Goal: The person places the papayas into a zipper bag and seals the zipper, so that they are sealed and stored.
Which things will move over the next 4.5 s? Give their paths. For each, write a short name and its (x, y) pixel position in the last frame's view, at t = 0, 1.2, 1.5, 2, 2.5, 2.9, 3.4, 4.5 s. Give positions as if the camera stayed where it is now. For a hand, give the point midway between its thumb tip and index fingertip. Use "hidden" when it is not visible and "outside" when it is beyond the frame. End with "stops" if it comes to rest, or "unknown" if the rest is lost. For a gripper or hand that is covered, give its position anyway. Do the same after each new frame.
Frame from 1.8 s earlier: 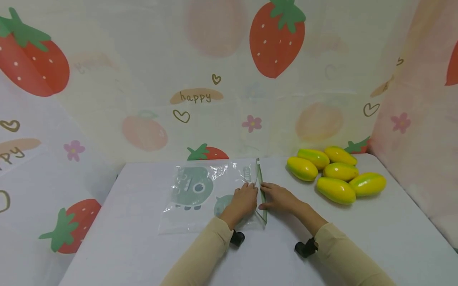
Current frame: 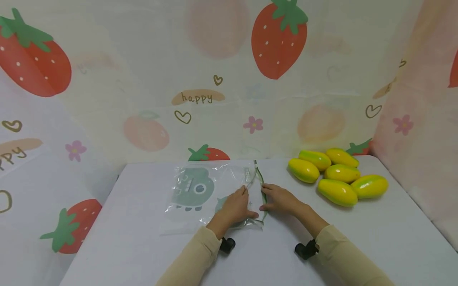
yellow papaya: (303, 171) (303, 171) (303, 171) (303, 171) (302, 170) (302, 171) (302, 171) (293, 174)
right hand: (256, 195) (275, 171) (282, 166) (292, 162) (293, 164) (293, 167) (294, 169) (287, 170)

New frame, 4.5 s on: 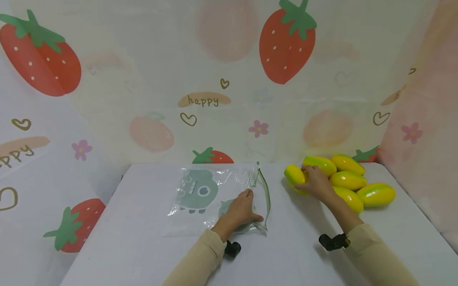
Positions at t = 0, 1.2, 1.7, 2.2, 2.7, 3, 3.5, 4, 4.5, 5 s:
yellow papaya: (298, 180) (276, 187) (269, 189) (265, 188) stops
right hand: (291, 175) (271, 180) (263, 183) (260, 181) (259, 182) (259, 182) (260, 183) (261, 182) (262, 183) (261, 186)

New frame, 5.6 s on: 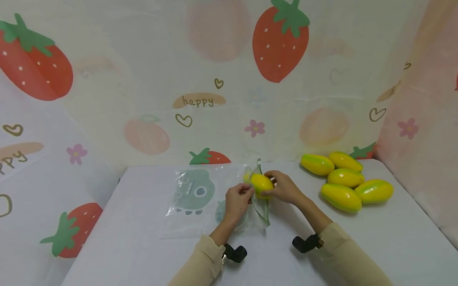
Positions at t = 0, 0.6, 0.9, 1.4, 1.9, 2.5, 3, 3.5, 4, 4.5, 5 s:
yellow papaya: (259, 185) (257, 179) (257, 180) (255, 180) (253, 179) (253, 179) (249, 178) (237, 180) stops
right hand: (258, 181) (256, 176) (256, 177) (257, 176) (257, 176) (256, 176) (255, 175) (256, 175) (274, 174) (289, 177) (306, 182)

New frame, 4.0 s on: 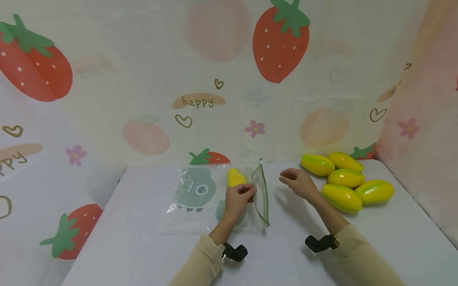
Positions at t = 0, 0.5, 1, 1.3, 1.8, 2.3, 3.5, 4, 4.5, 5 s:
yellow papaya: (342, 199) (342, 199) (342, 199) (342, 199) (340, 198) (340, 197) (325, 196) (312, 192) (301, 188) (291, 186)
right hand: (274, 174) (289, 178) (306, 183) (315, 186) (321, 190) (324, 192) (314, 189) (301, 184) (292, 179) (283, 178)

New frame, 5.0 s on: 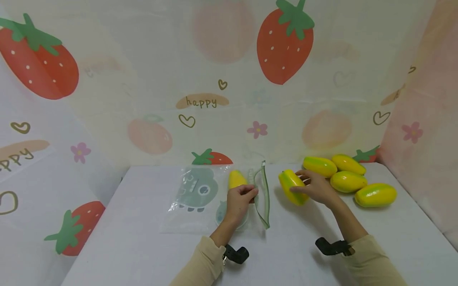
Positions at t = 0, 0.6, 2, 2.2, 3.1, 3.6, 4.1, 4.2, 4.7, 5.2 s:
yellow papaya: (293, 188) (283, 186) (263, 188) (262, 189) (249, 184) (244, 183) stops
right hand: (285, 179) (276, 177) (260, 181) (260, 185) (256, 186) (259, 184) (275, 173) (279, 169) (297, 160) (302, 159)

